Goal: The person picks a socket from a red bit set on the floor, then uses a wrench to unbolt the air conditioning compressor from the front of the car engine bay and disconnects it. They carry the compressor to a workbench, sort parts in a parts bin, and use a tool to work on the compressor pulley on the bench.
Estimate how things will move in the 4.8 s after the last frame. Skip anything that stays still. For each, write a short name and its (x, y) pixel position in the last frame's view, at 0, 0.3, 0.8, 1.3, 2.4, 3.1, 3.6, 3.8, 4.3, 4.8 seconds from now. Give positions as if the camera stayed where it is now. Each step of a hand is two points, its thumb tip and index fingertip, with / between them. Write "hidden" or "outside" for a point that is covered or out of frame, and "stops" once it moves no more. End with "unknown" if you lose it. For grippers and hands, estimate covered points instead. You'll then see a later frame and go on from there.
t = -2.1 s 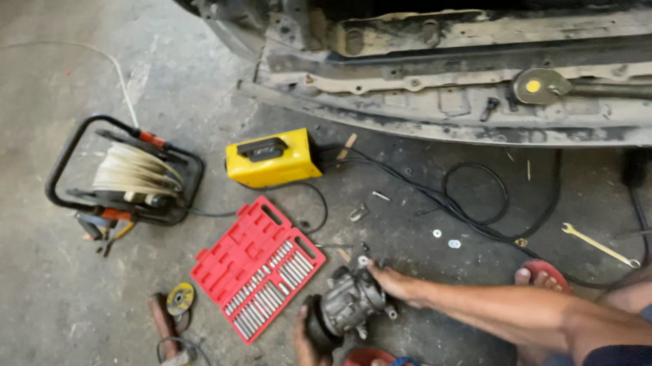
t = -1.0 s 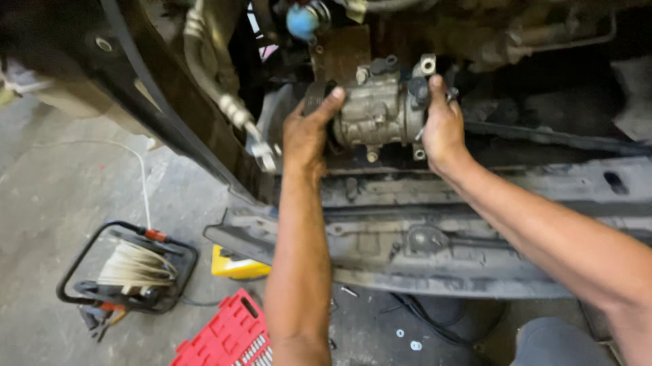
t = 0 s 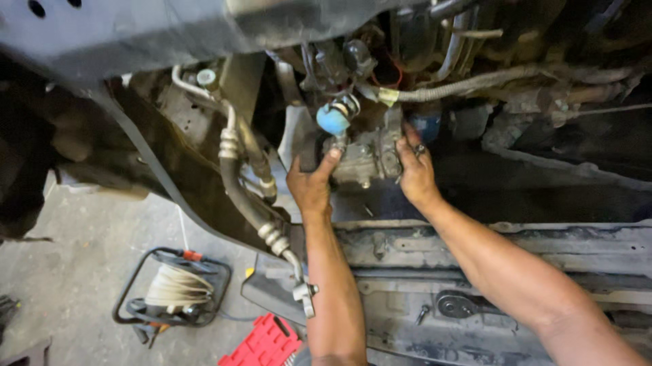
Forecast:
grey metal AC compressor: (364, 160) (364, 156) (354, 152) (361, 148) (349, 156) (340, 165) (341, 169) (344, 167) (352, 159) (358, 148)
left hand: (335, 152)/(320, 142) (337, 146)/(316, 138) (327, 147)/(318, 143) (337, 146)/(329, 142) (331, 166)/(334, 145) (323, 176)/(330, 156) (326, 184)/(331, 163) (327, 182)/(333, 162) (331, 174)/(336, 157) (334, 166)/(334, 149)
right hand: (402, 139)/(397, 120) (402, 136)/(394, 121) (392, 133)/(388, 121) (389, 132)/(388, 117) (401, 134)/(393, 123) (391, 150)/(384, 132) (391, 152)/(382, 139) (394, 150)/(385, 137) (405, 138)/(395, 129) (443, 119)/(438, 114)

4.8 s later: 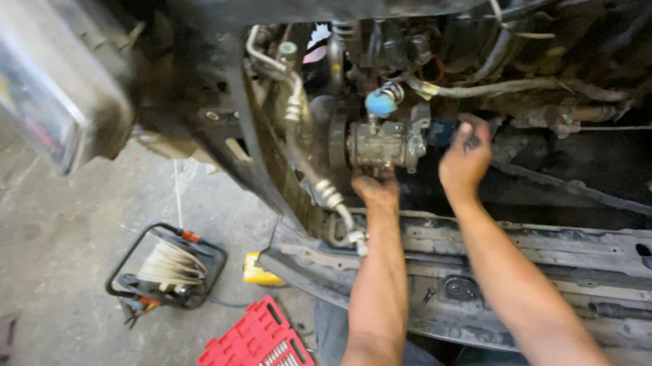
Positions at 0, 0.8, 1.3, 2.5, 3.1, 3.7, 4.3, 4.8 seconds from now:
left hand: (354, 157)/(357, 141) (358, 153)/(371, 134) (364, 153)/(375, 137) (362, 151)/(372, 139) (362, 155)/(372, 141) (361, 155)/(372, 142) (357, 163)/(365, 151) (353, 163)/(360, 147)
right hand: (465, 120)/(460, 116) (383, 149)/(384, 142) (397, 147)/(393, 132) (381, 126)/(393, 136) (384, 129)/(390, 130) (378, 124)/(387, 129) (416, 173)/(412, 176) (365, 169)/(366, 161)

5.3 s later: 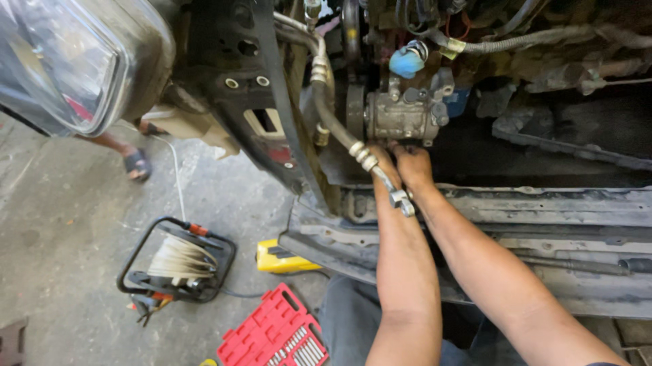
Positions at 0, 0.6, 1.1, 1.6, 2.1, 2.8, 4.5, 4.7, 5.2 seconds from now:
long mounting bolt: hidden hidden hidden hidden (506, 349) (496, 341) hidden (477, 140) (447, 165)
left hand: (363, 141)/(369, 123) (362, 144)/(367, 125) (368, 133)/(376, 120) (431, 309)/(422, 295) (436, 328)/(436, 327) (446, 344)/(454, 332) (438, 123)/(434, 118) (451, 138)/(446, 134) (431, 162)/(427, 158)
right hand: (389, 137)/(386, 146) (389, 140)/(387, 148) (435, 173)/(447, 165) outside/(484, 350) (490, 341)/(488, 332) (483, 330)/(484, 316) unknown

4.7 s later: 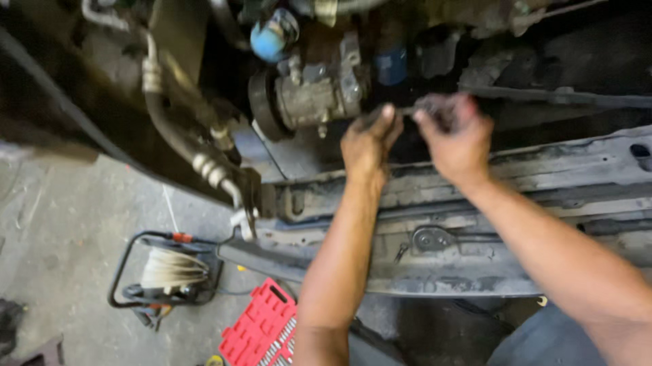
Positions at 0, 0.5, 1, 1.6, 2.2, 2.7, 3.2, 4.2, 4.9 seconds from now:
grey metal AC compressor: (309, 99) (309, 99) (309, 99) (309, 99) (306, 105) (310, 105) (327, 95) (314, 104) (313, 105)
long mounting bolt: (406, 110) (394, 140) (401, 138) (373, 148) (359, 134) (346, 139) (350, 134) hidden hidden
left hand: (388, 109)/(386, 105) (376, 139)/(373, 134) (383, 139)/(377, 133) (341, 145)/(340, 145) (333, 140)/(333, 137) (333, 140)/(334, 139) (358, 139)/(358, 134) (351, 135)/(342, 126) (340, 139)/(333, 131)
right hand: (415, 107)/(425, 98) (398, 153)/(408, 142) (408, 143)/(407, 135) (381, 158)/(387, 148) (371, 145)/(376, 150) (354, 143)/(375, 134) (357, 140)/(355, 137) (347, 114)/(347, 116) (341, 118)/(342, 115)

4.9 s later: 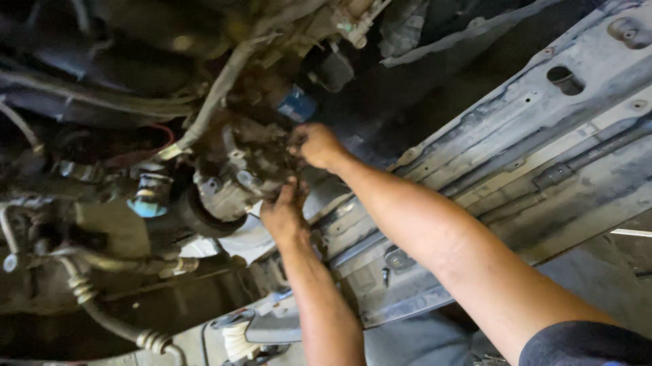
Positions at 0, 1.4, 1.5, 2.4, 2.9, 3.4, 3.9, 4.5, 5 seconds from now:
left hand: (291, 181)/(282, 176) (288, 184)/(280, 178) (288, 185)/(280, 178) (290, 186)/(296, 192) (288, 183)/(299, 182) (292, 178)/(306, 181) (295, 179)/(304, 186) (292, 177)/(304, 176) (292, 182)/(303, 191)
right hand: (291, 151)/(290, 148) (282, 152)/(278, 156) (283, 153)/(278, 154) (279, 152)/(276, 151) (281, 151)/(278, 151) (288, 143)/(282, 153) (286, 144)/(281, 155) (287, 140)/(280, 157) (307, 134)/(312, 128)

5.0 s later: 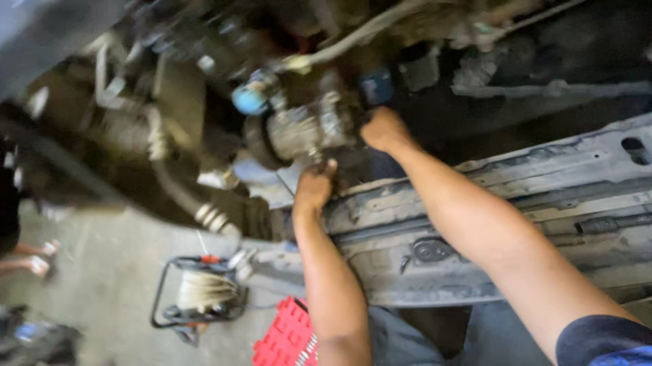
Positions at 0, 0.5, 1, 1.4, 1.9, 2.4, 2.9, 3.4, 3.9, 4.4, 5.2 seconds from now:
T-handle socket wrench: hidden hidden hidden hidden outside outside (585, 303) (419, 235) (369, 207) (367, 226) (376, 224)
left hand: (336, 159)/(339, 173) (333, 141)/(326, 147) (326, 135)/(331, 141) (309, 150)/(322, 152) (293, 164)/(303, 165) (298, 168)/(315, 168) (333, 136)/(349, 140) (332, 132)/(360, 133) (341, 136)/(353, 134) (359, 151)/(375, 156) (364, 154)/(377, 156)
right hand: (364, 124)/(369, 122) (351, 141)/(368, 140) (339, 125)/(345, 136) (438, 187)/(443, 199) outside (649, 283)/outside outside (460, 308)/(455, 263) (387, 295)/(380, 244) (334, 316)/(343, 287) (370, 301)/(367, 322)

